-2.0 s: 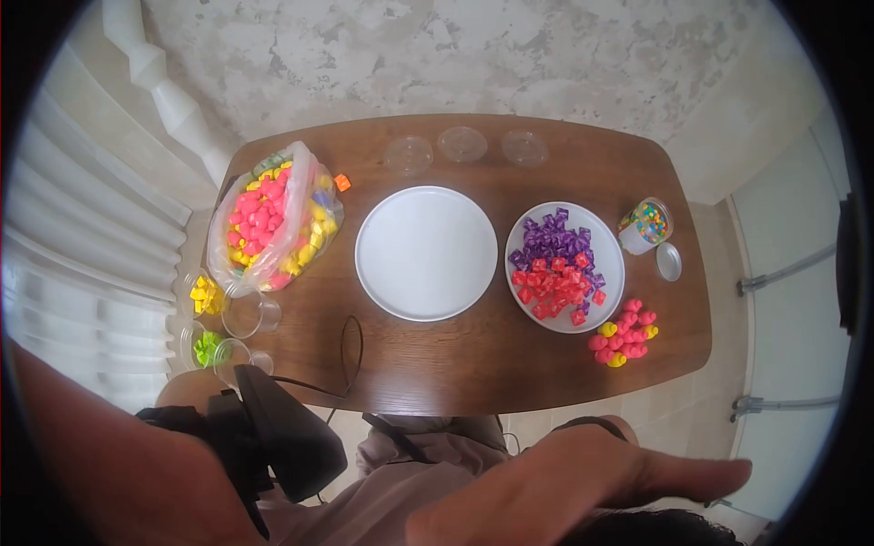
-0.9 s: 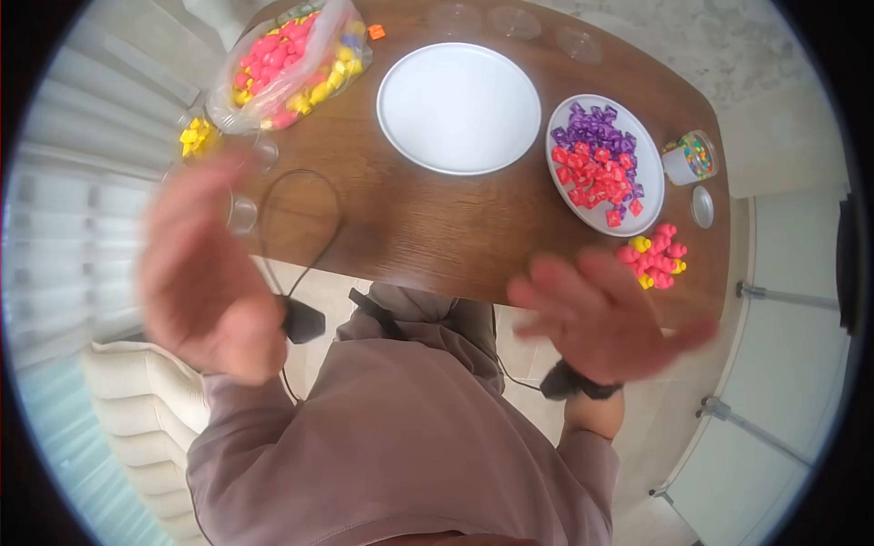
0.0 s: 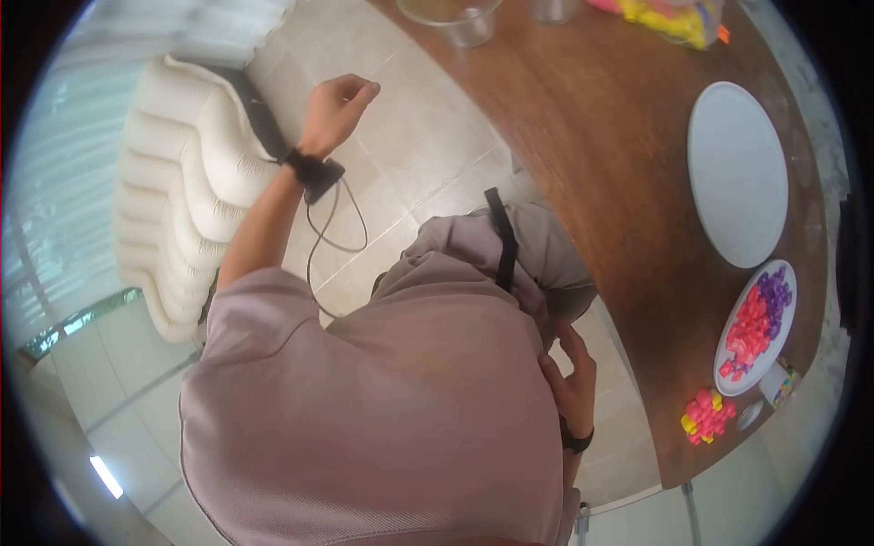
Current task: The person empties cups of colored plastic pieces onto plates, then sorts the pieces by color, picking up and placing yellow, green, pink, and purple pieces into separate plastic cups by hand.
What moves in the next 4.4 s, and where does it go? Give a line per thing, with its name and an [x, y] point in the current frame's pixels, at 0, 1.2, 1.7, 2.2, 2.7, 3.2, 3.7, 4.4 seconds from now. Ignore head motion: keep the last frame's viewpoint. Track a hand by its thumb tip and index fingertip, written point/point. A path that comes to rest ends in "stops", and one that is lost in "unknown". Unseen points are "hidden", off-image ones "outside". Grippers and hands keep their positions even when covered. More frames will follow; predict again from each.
right hand: [540, 362]/[562, 323] [516, 306]/[522, 266] unknown

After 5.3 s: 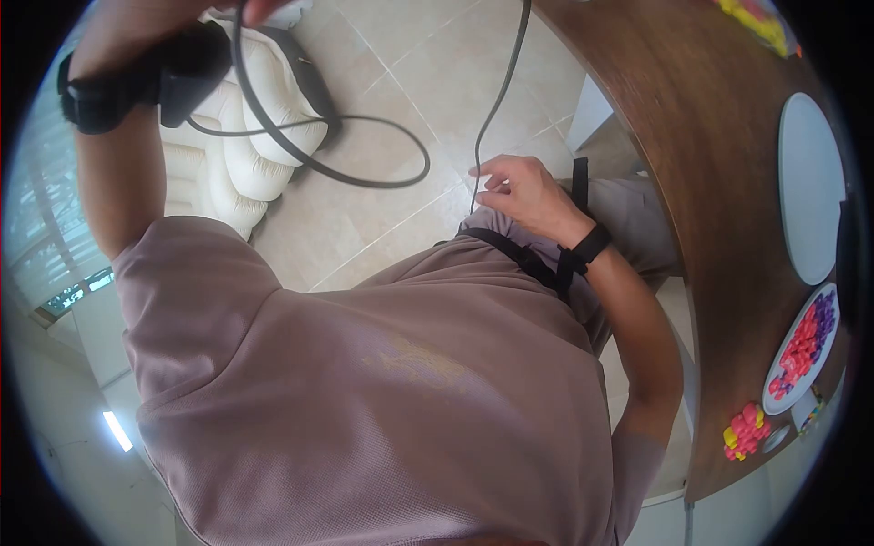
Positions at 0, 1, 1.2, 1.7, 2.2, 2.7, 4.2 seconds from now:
left hand: outside [432, 207]/[440, 195] [459, 221]/[476, 212] [456, 190]/[458, 189] [437, 167]/[444, 160] [426, 183]/[433, 173] [352, 243]/[321, 248]
right hand: [485, 194]/[475, 169] [468, 155]/[470, 168] [471, 151]/[471, 163] [470, 154]/[464, 156] [444, 165]/[439, 168] [440, 187]/[434, 184] [410, 231]/[406, 223]

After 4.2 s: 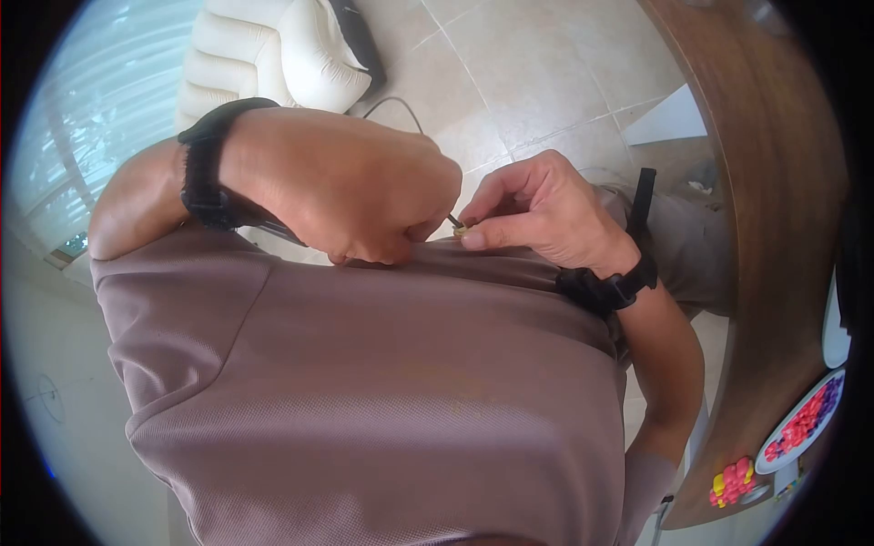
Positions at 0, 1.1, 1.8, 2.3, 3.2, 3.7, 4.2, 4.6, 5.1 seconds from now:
left hand: [399, 244]/[360, 246] [402, 229]/[385, 224] [461, 121]/[449, 123] unknown
right hand: [468, 235]/[463, 222] [439, 247]/[437, 231] [475, 243]/[458, 200] unknown

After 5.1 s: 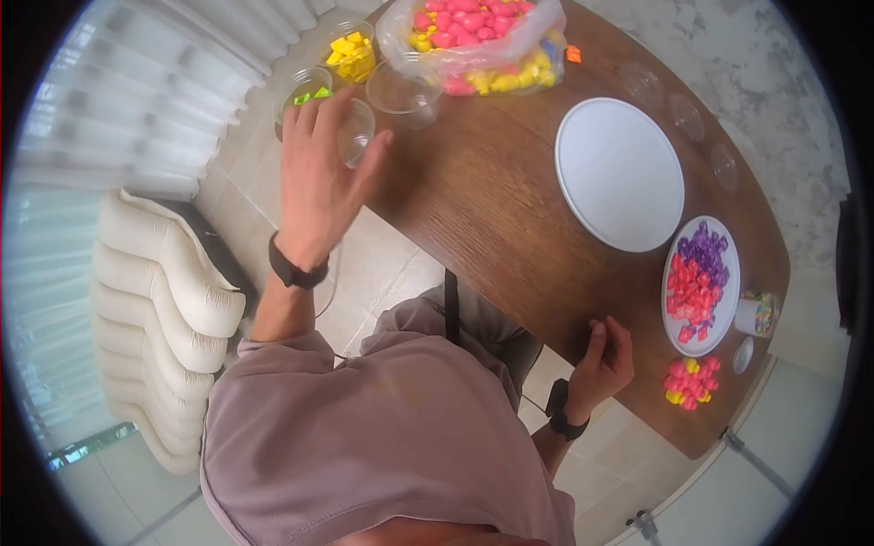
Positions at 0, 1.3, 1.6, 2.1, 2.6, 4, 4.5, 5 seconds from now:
clear plastic cup: [344, 134] [638, 346] [661, 358] [661, 348] [661, 350] [655, 333] stops
clear plastic cup: [404, 91] [593, 274] [557, 210] [549, 211] stops
red plastic piece: [702, 333] [702, 333] [702, 333] [702, 333] hidden [621, 324] stops
red plastic piece: [684, 336] [684, 336] [684, 336] [684, 336] [684, 336] [684, 336] [684, 326] [658, 351]
left hand: [383, 132]/[360, 85] [579, 314]/[642, 297] [559, 258]/[618, 223] [603, 370]/[657, 307] [627, 371]/[671, 311] [631, 359]/[666, 305] [632, 360]/[666, 305] [637, 360]/[673, 302]
right hand: [601, 326]/[605, 319] [594, 346]/[674, 353] [614, 351]/[682, 368] [665, 376]/[705, 380] [704, 338]/[708, 328] [689, 346]/[696, 340] [680, 331]/[689, 333] [655, 363]/[672, 350]

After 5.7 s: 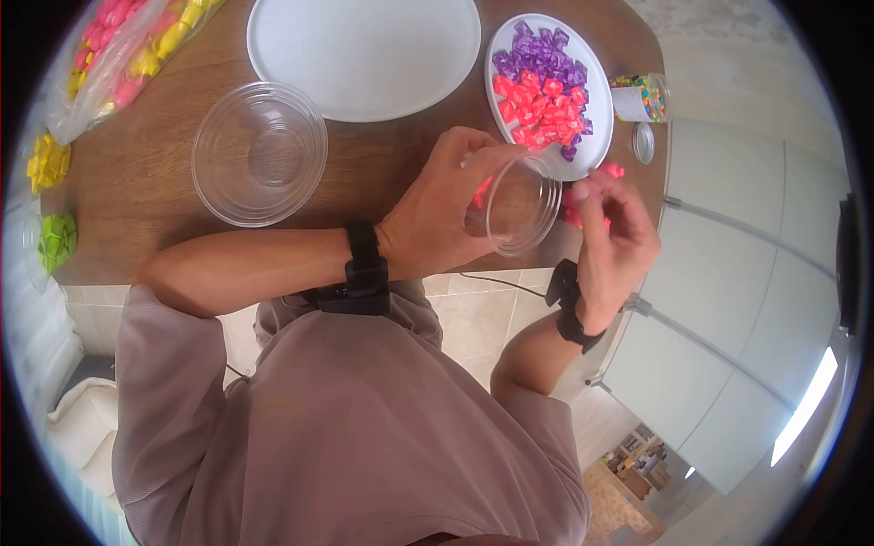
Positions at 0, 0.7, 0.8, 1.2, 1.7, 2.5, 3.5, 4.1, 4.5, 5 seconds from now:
red plastic piece: hidden hidden hidden [547, 143] [591, 168] hidden hidden hidden hidden hidden
right hand: [571, 190]/[585, 174] [533, 149]/[548, 137] [532, 150]/[547, 141] [539, 151]/[552, 148] [575, 171]/[591, 166] [535, 155]/[547, 139] [578, 175]/[589, 166] [542, 146]/[554, 139] stops

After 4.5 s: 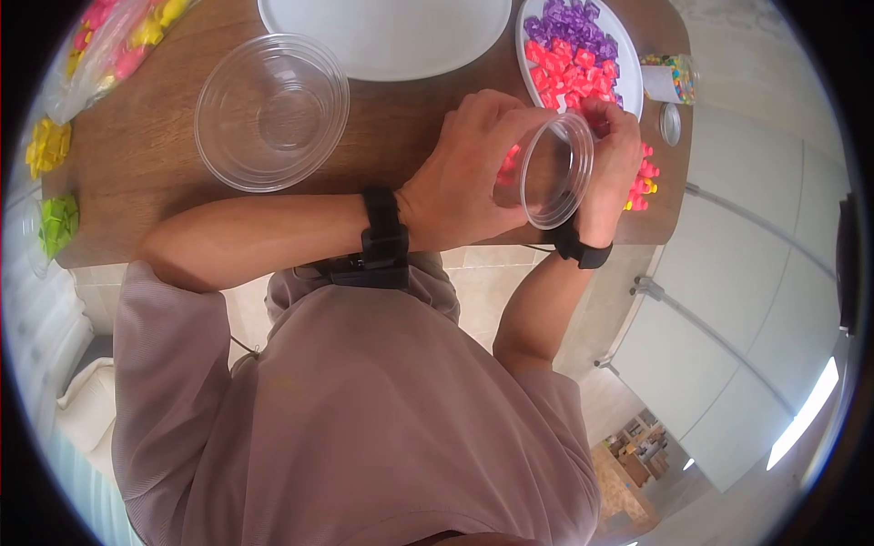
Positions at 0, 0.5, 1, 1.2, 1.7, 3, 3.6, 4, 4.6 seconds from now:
red plastic piece: hidden hidden hidden [570, 111] [534, 188] hidden hidden hidden hidden
right hand: [573, 113]/[585, 110] [573, 114]/[584, 108] [570, 115]/[582, 107] [567, 117]/[579, 111] [591, 168]/[602, 155] [596, 165]/[600, 147] [608, 117]/[615, 103] [610, 119]/[615, 106] [587, 143]/[588, 131]

